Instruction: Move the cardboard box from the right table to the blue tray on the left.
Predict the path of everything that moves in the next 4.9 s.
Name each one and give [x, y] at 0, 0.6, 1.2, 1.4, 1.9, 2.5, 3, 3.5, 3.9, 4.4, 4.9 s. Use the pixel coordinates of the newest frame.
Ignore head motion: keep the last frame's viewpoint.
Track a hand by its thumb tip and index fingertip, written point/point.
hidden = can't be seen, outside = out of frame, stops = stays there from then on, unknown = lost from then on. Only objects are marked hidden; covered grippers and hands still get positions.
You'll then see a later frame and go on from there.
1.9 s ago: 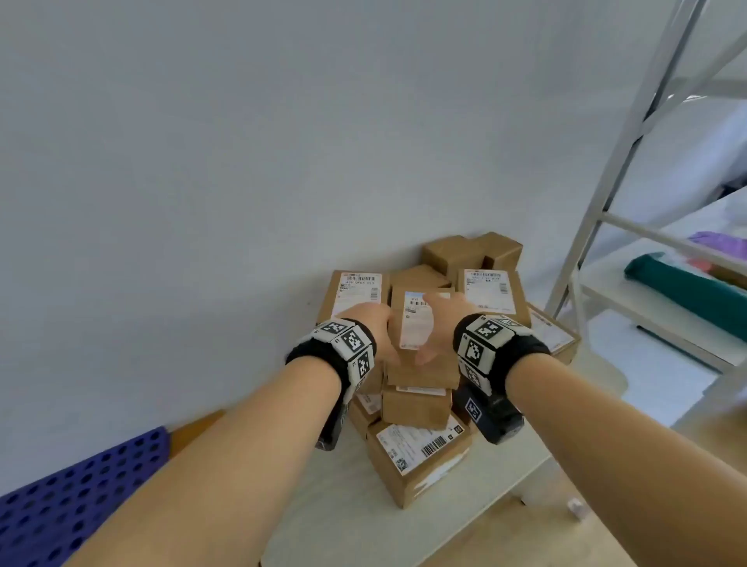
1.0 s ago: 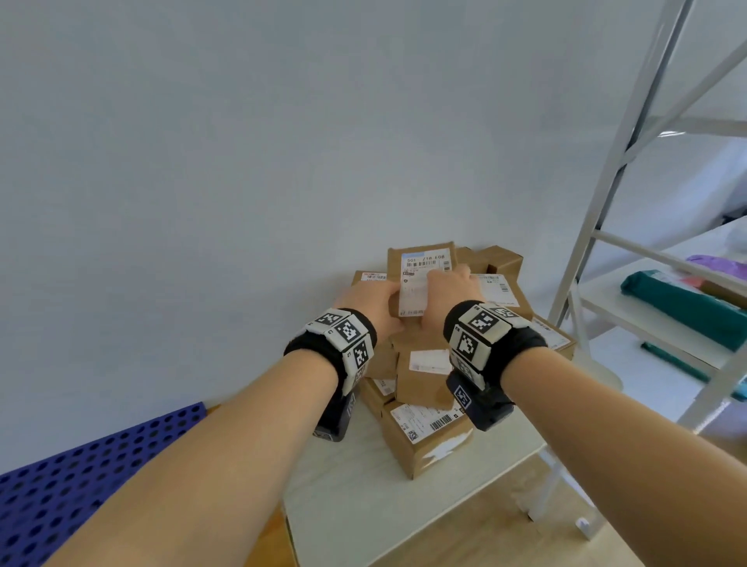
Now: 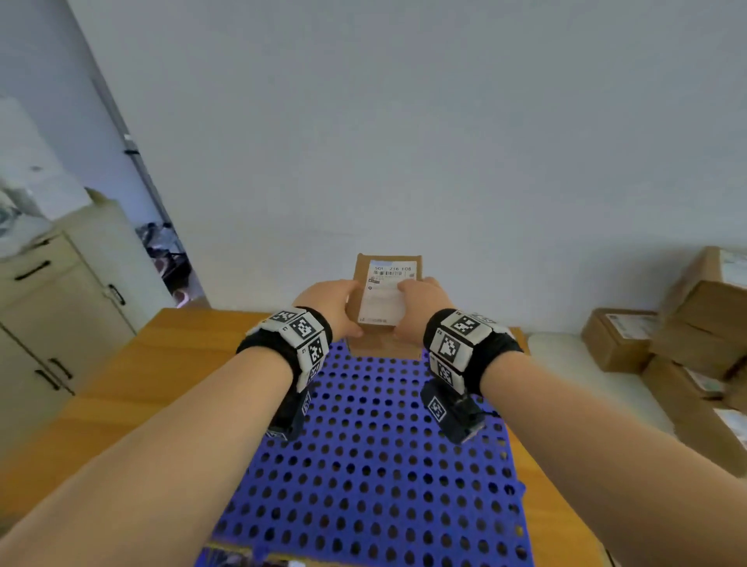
cardboard box with blue-marked white label: [386, 298] [325, 333] stops
left hand: [362, 333]/[365, 287] [299, 345]/[299, 322] [291, 347]/[298, 321] [294, 347]/[302, 321] [296, 347]/[302, 320] [295, 345]/[302, 321] [323, 330]/[332, 309] [525, 365]/[525, 339] [720, 382]/[718, 365] [743, 317]/[729, 265] [713, 298]/[712, 265]
right hand: [397, 325]/[399, 298] [327, 345]/[335, 323] [324, 345]/[329, 323] [326, 347]/[331, 327] [329, 348]/[331, 326] [329, 350]/[333, 327] [367, 353]/[371, 318] [579, 392]/[582, 351] outside outside outside

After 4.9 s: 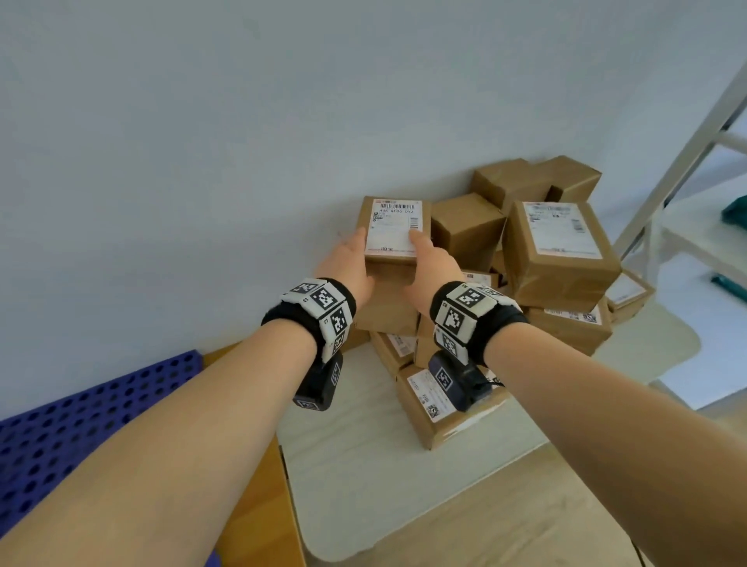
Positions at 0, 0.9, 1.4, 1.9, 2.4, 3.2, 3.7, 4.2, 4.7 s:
cardboard box with white shipping label: [393, 241] [91, 415] [50, 469] [36, 469] [5, 478] outside outside stops
left hand: [367, 270]/[362, 228] outside outside outside outside outside outside outside/[26, 482] [337, 511]/[348, 450]
right hand: [414, 280]/[414, 227] outside [2, 551]/[4, 480] outside outside outside outside [72, 540]/[92, 479] [386, 504]/[404, 440]

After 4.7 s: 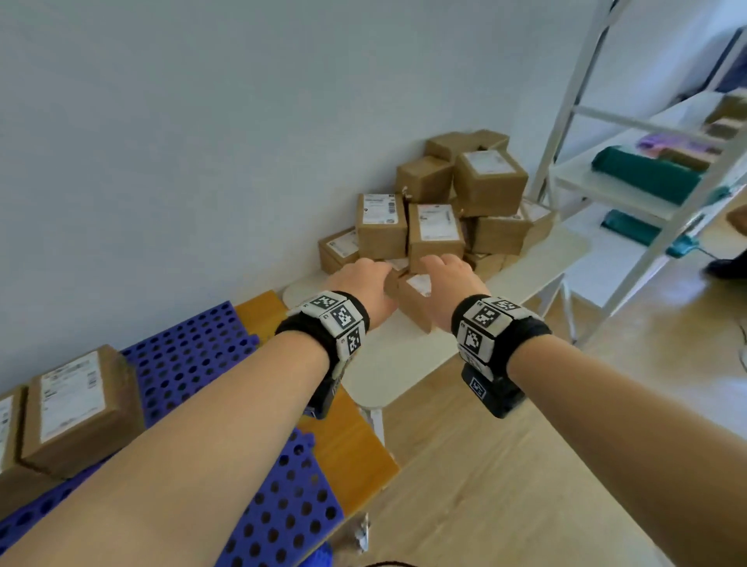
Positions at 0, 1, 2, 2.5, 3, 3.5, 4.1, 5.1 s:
cardboard box with white shipping label: [490, 181] [490, 169] [308, 249] [203, 345] [185, 358] [164, 362] stops
left hand: [395, 296]/[391, 275] [486, 190]/[478, 155] [294, 282]/[284, 243] [187, 385]/[173, 347] [136, 409]/[125, 369] [90, 421]/[92, 384] [83, 435]/[50, 384] [3, 482]/outside
right hand: [421, 288]/[424, 260] [510, 197]/[506, 160] [333, 277]/[323, 245] [227, 366]/[218, 337] [210, 378]/[199, 351] [169, 392]/[162, 356] [155, 396]/[138, 357] [121, 405]/[95, 386]

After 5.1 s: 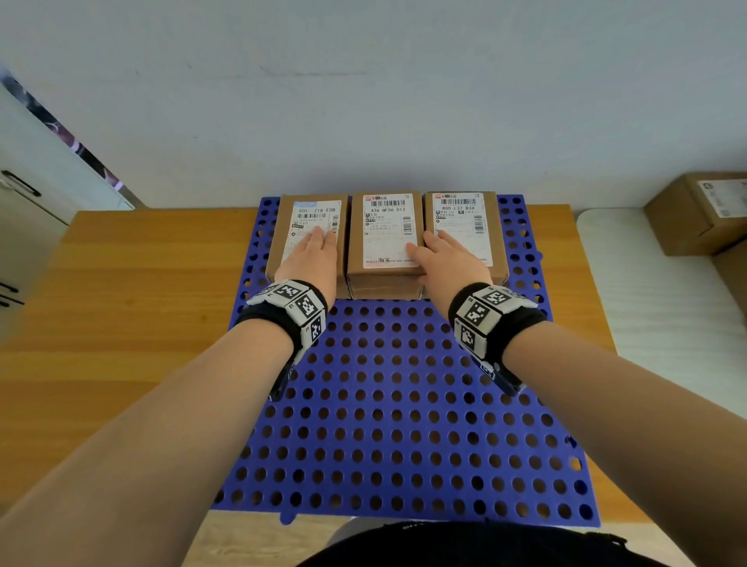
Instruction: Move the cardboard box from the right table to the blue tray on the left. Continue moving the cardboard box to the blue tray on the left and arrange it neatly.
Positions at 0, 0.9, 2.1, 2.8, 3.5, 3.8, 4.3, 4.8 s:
cardboard box with red-marked white label: outside outside outside outside [531, 395] [393, 378] [319, 352] [298, 338]
left hand: [322, 279]/[328, 224] [473, 273]/[476, 229] outside outside [529, 467]/[499, 382] [384, 448]/[357, 373] [328, 430]/[289, 331] [288, 402]/[276, 306]
right hand: [426, 270]/[408, 235] [545, 289]/[538, 251] outside outside [538, 487]/[562, 382] [406, 456]/[410, 367] [324, 429]/[327, 343] [302, 370]/[318, 316]

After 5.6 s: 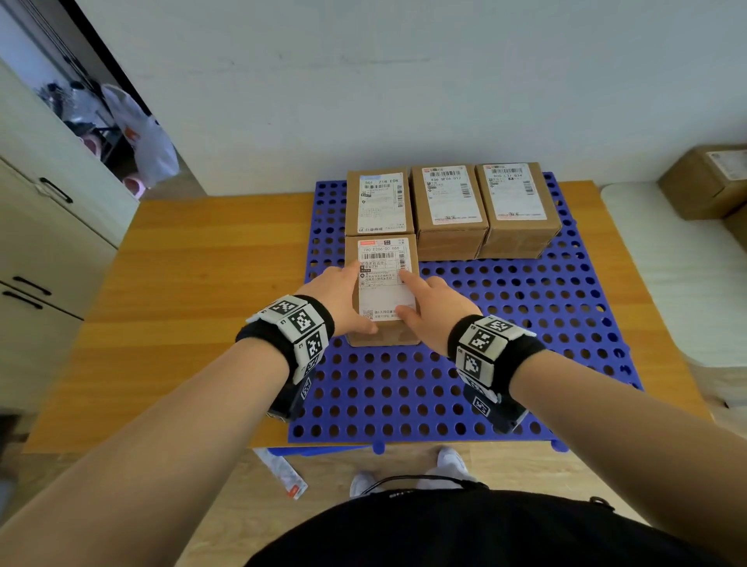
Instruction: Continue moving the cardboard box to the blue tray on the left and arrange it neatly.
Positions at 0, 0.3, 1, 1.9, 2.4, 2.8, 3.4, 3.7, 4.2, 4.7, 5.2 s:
cardboard box with QR-coded white label: outside outside outside outside outside outside outside outside [642, 278] [536, 313] [476, 296]
left hand: [380, 328]/[361, 261] [379, 328]/[360, 263] [389, 306]/[375, 254] outside outside outside outside outside [637, 321]/[605, 277] [539, 366]/[512, 317] [429, 320]/[416, 282]
right hand: [396, 302]/[400, 266] [397, 302]/[401, 266] [411, 297]/[420, 258] outside outside outside outside outside [662, 337]/[680, 265] [567, 367]/[557, 300] [505, 341]/[495, 285]

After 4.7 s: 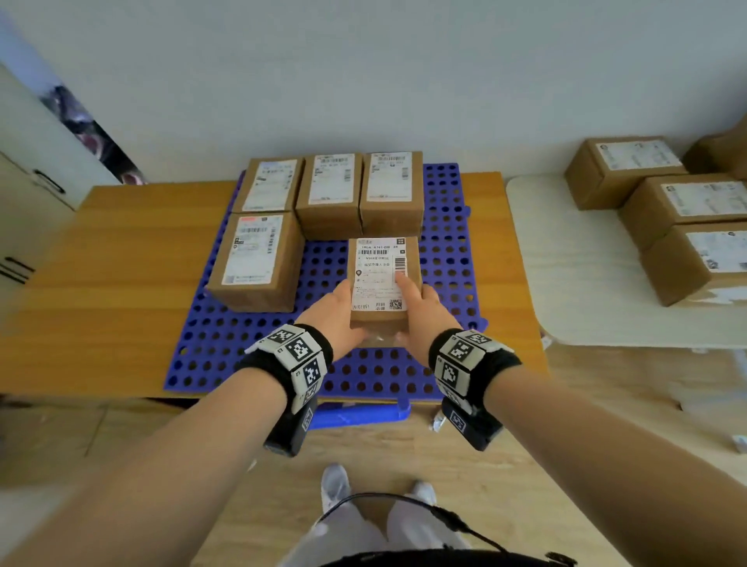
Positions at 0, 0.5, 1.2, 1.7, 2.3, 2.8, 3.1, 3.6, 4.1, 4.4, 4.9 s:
cardboard box with QR-coded white label: [383, 283] [335, 267] [322, 257] [321, 257] [321, 256] [319, 253] [319, 253] [319, 253] hidden hidden hidden
cardboard box with barcode label and torn sticker: [703, 263] [703, 263] [703, 263] [703, 263] [703, 263] [703, 263] [703, 263] [703, 263] [703, 263] [717, 260] [711, 282]
left hand: [369, 328]/[357, 285] [278, 284]/[276, 253] [265, 286]/[271, 252] [261, 285]/[270, 252] [266, 286]/[270, 255] [298, 284]/[299, 252] [378, 286]/[384, 251] [619, 302]/[612, 268] [696, 256]/[695, 229] [689, 257]/[688, 224] [705, 304]/[698, 252]
right hand: [400, 330]/[396, 270] [352, 307]/[347, 257] [340, 294]/[334, 249] [333, 293]/[328, 251] [333, 292]/[329, 250] [352, 300]/[350, 247] [422, 308]/[433, 251] [664, 326]/[689, 286] [715, 280]/outside [689, 278]/[735, 247] [733, 328]/[736, 275]

